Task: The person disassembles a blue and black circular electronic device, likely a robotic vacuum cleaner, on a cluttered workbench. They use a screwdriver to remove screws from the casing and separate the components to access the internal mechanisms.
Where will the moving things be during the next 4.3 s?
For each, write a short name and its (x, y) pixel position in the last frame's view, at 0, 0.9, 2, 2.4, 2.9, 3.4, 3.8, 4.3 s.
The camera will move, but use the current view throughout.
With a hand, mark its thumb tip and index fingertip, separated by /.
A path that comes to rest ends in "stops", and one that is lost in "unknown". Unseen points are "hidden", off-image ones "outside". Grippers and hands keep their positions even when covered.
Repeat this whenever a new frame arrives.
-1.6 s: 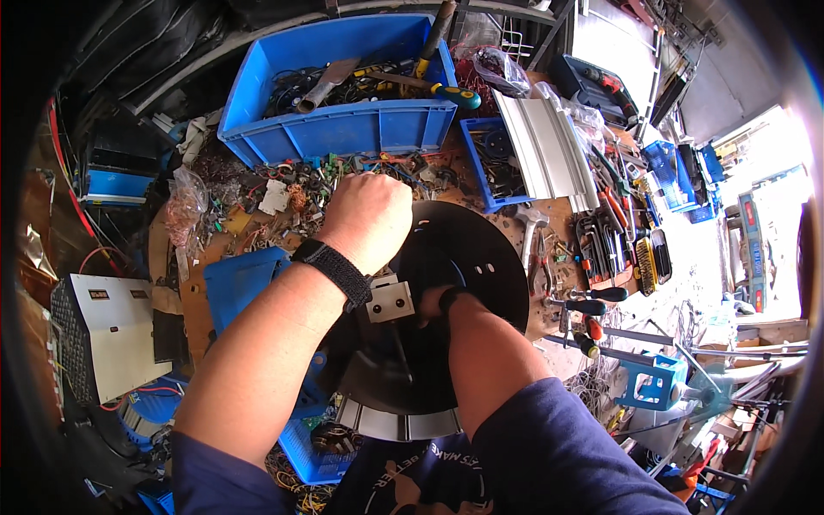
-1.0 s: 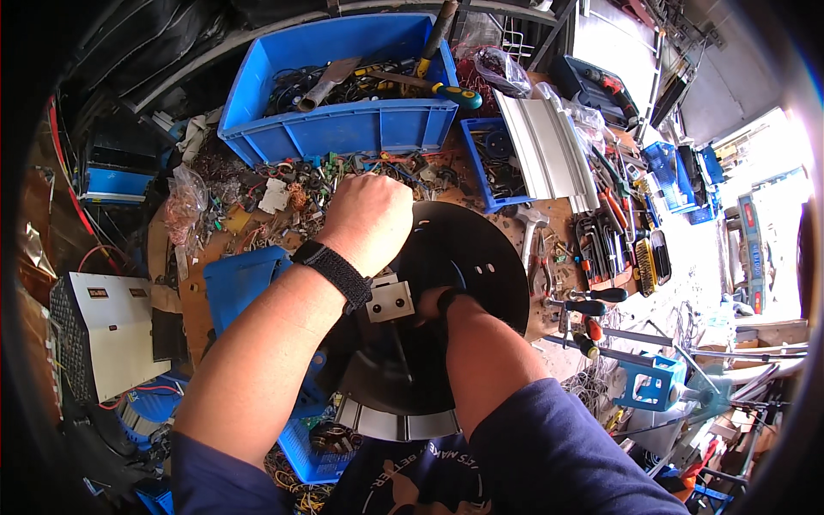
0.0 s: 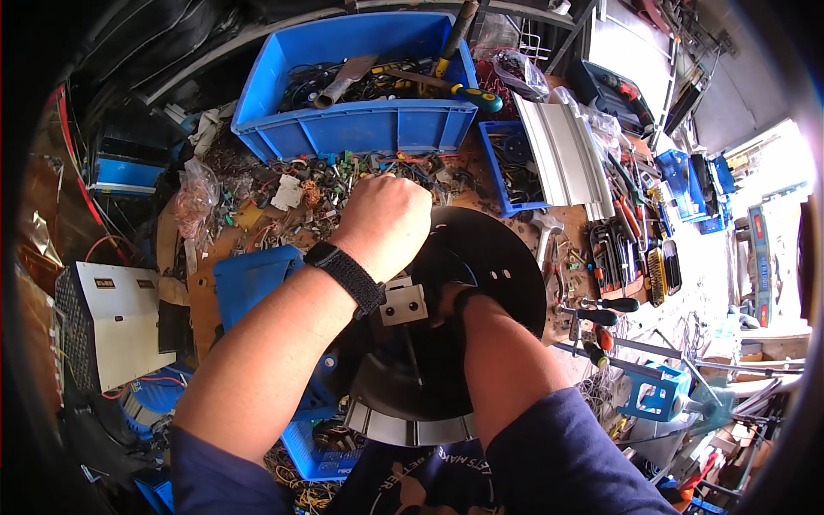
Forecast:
blue and black cylindrical device: (402, 309) (406, 326) (393, 315) (394, 318) (391, 322) (388, 310) (389, 305) (383, 300)
green-handled screwdriver: hidden (489, 286) (515, 364) (506, 372) (484, 422) (485, 394) (493, 388) (486, 355)
left hand: (410, 213)/(404, 218) (320, 291)/(318, 235) (366, 434)/(367, 417) (367, 431)/(365, 418) (372, 431)/(350, 403) (391, 414)/(357, 369) (398, 395)/(363, 362) (386, 376)/(360, 354)
right hand: (435, 328)/(439, 309) (531, 305)/(529, 297) (537, 381)/(537, 356) (529, 386)/(526, 360) (501, 423)/(478, 402) (483, 414)/(487, 392) (478, 405)/(488, 388) (477, 382)/(485, 358)

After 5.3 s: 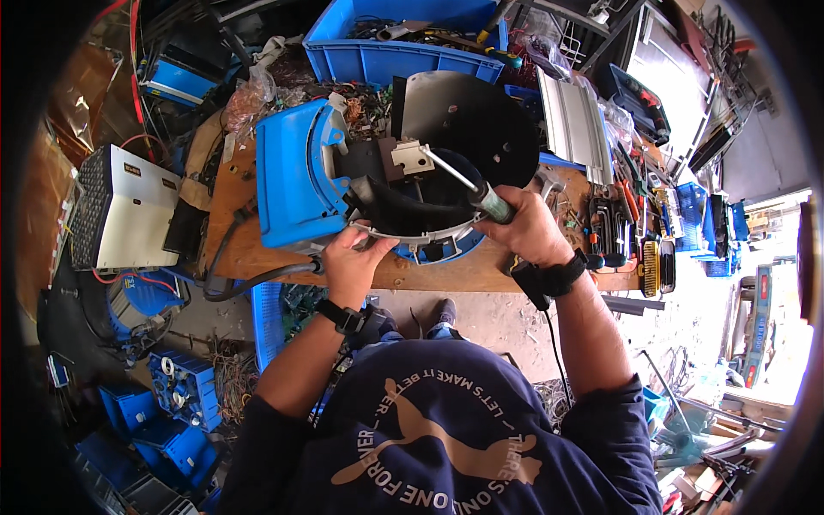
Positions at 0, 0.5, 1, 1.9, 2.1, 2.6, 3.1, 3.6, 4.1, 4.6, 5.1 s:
green-handled screwdriver: (479, 194) (477, 278) (504, 268) (516, 266) (514, 278) (508, 279) (514, 251) (501, 261) (473, 266) (478, 254) (472, 259)
left hand: (393, 241)/(371, 228) (392, 280)/(372, 248) (408, 279)/(381, 245) (409, 285)/(377, 252) (407, 290)/(377, 253) (413, 296)/(387, 248) (412, 287)/(388, 254) (417, 292)/(390, 255) (419, 290)/(388, 255) (420, 294)/(391, 257) (427, 290)/(393, 258)
right hand: (480, 230)/(486, 209) (485, 282)/(487, 263) (501, 279)/(503, 260) (508, 277)/(508, 259) (502, 288)/(507, 271) (497, 296)/(505, 280) (535, 285)/(542, 248) (543, 285)/(535, 250) (509, 285)/(509, 274) (508, 272)/(505, 265) (503, 275)/(508, 263)

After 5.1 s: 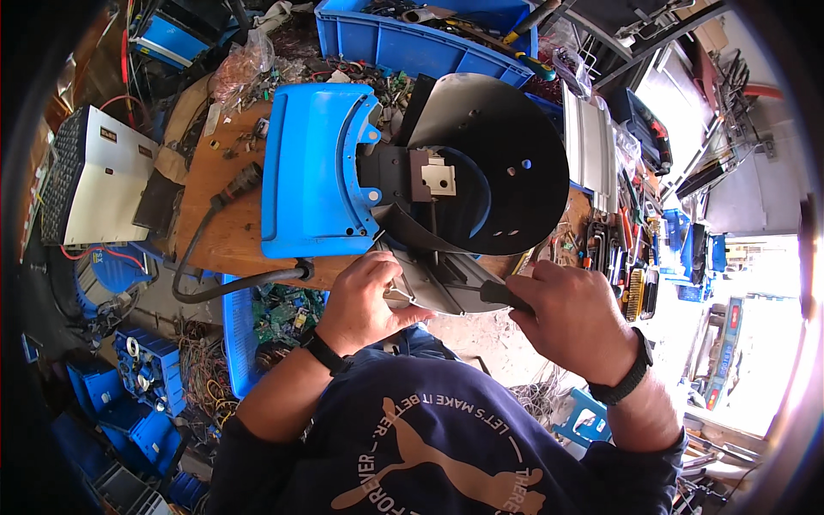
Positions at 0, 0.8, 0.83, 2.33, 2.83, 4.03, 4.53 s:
blue and black cylindrical device: (421, 185) (428, 184) (428, 185) (450, 191) (463, 191) (441, 188) (427, 191)
green-handled screwdriver: (491, 292) (493, 302) (494, 301) (561, 304) (563, 303) (613, 296) (613, 305)
left hand: (431, 315)/(396, 277) (428, 315)/(396, 275) (428, 314)/(396, 275) (414, 305)/(395, 248) (467, 329)/(432, 324) (423, 300)/(415, 330) (442, 301)/(435, 327)
right hand: (522, 314)/(528, 302) (515, 327)/(521, 308) (515, 326)/(523, 309) (580, 333)/(594, 306) (575, 335)/(589, 309) (598, 326)/(577, 299) (584, 336)/(577, 302)

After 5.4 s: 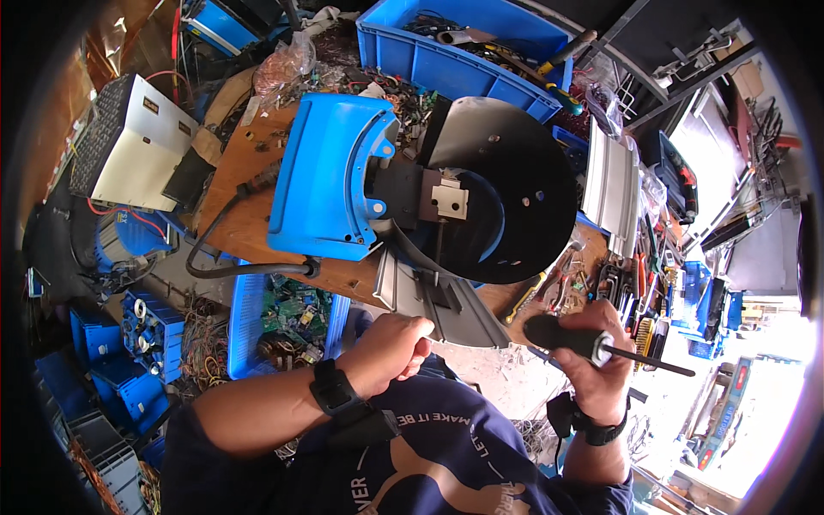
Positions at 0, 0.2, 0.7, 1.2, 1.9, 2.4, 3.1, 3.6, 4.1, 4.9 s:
green-handled screwdriver: (597, 346) (538, 340) (485, 335) (467, 324) (465, 315) (468, 327) (479, 318) (475, 320) (600, 325) (537, 363)
left hand: (429, 323)/(420, 350) (430, 319)/(421, 349) (425, 320)/(420, 349) (426, 324)/(414, 352) (433, 327)/(421, 355) (432, 321)/(420, 350) (430, 319)/(417, 345) (440, 330)/(428, 358) (430, 320)/(420, 350) (347, 338)/(338, 332)
right hand: (551, 355)/(563, 324) (511, 348)/(514, 317) (475, 347)/(482, 318) (463, 332)/(468, 312) (476, 337)/(474, 317) (480, 326)/(476, 310) (486, 330)/(478, 313) (486, 333)/(480, 317) (640, 250)/(592, 290) (532, 375)/(540, 356)

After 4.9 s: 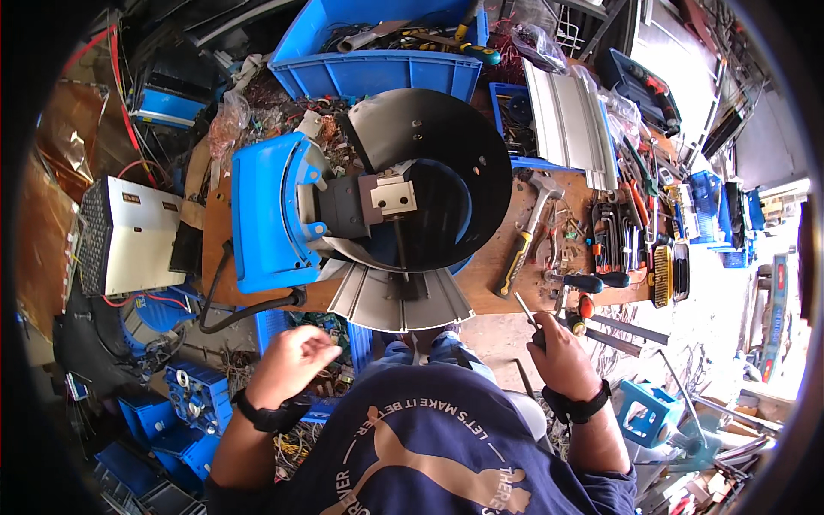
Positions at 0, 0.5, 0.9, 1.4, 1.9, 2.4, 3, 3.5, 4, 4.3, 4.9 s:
green-handled screwdriver: (537, 330) (517, 340) (516, 347) (515, 334) (504, 339) (503, 338) (506, 320) (523, 302) (531, 311) (546, 320) (552, 315)
left hand: (336, 351)/(329, 347) (239, 260)/(226, 244) (244, 218)/(225, 207) (242, 226)/(223, 213) (236, 234)/(219, 222) (238, 232)/(221, 221) (240, 232)/(224, 221) (244, 227)/(229, 217) (309, 321)/(325, 329) (325, 296)/(337, 299) (326, 280)/(326, 283)
right hand: (534, 344)/(538, 321) (519, 357)/(520, 325) (517, 362)/(521, 329) (516, 352)/(519, 322) (504, 353)/(509, 326) (505, 353)/(506, 327) (507, 338)/(509, 315) (518, 321)/(522, 300) (523, 328)/(529, 305) (534, 333)/(540, 309) (541, 331)/(544, 311)

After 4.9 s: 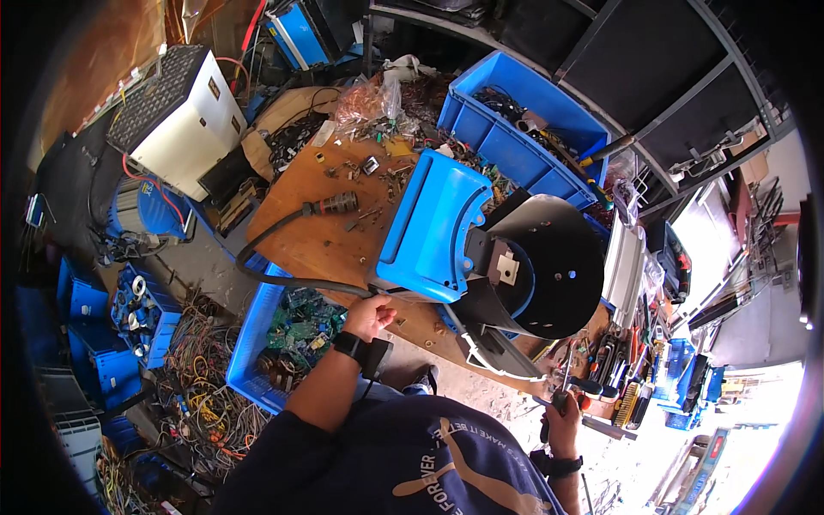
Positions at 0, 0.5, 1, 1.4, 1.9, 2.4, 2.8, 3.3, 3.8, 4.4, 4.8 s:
blue and black cylindrical device: (489, 268) (477, 275) (464, 274) (437, 267) (430, 262) (433, 263) (438, 266) (434, 263) (418, 258) (415, 256) (427, 265)
green-handled screwdriver: (560, 399) (551, 396) (528, 414) (519, 420) (520, 390) (559, 291) (558, 291) (548, 308) (513, 326) (521, 325) (526, 338)
left hand: (387, 295)/(383, 297) (365, 260)/(365, 262) (375, 206)/(374, 209) (370, 175)/(370, 180) (284, 277)/(304, 275) (376, 340)/(378, 348) (401, 326)/(416, 336) (388, 320)/(397, 326) (332, 290)/(345, 296) (313, 279)/(316, 279) (338, 284)/(337, 270)
right hand: (549, 408)/(554, 394) (540, 405)/(546, 391) (517, 426)/(526, 411) (506, 434)/(517, 419) (509, 403)/(519, 388) (535, 298)/(554, 286) (544, 302)/(545, 285) (529, 317)/(524, 305) (490, 338)/(492, 319) (499, 334)/(499, 311) (502, 347)/(502, 324)

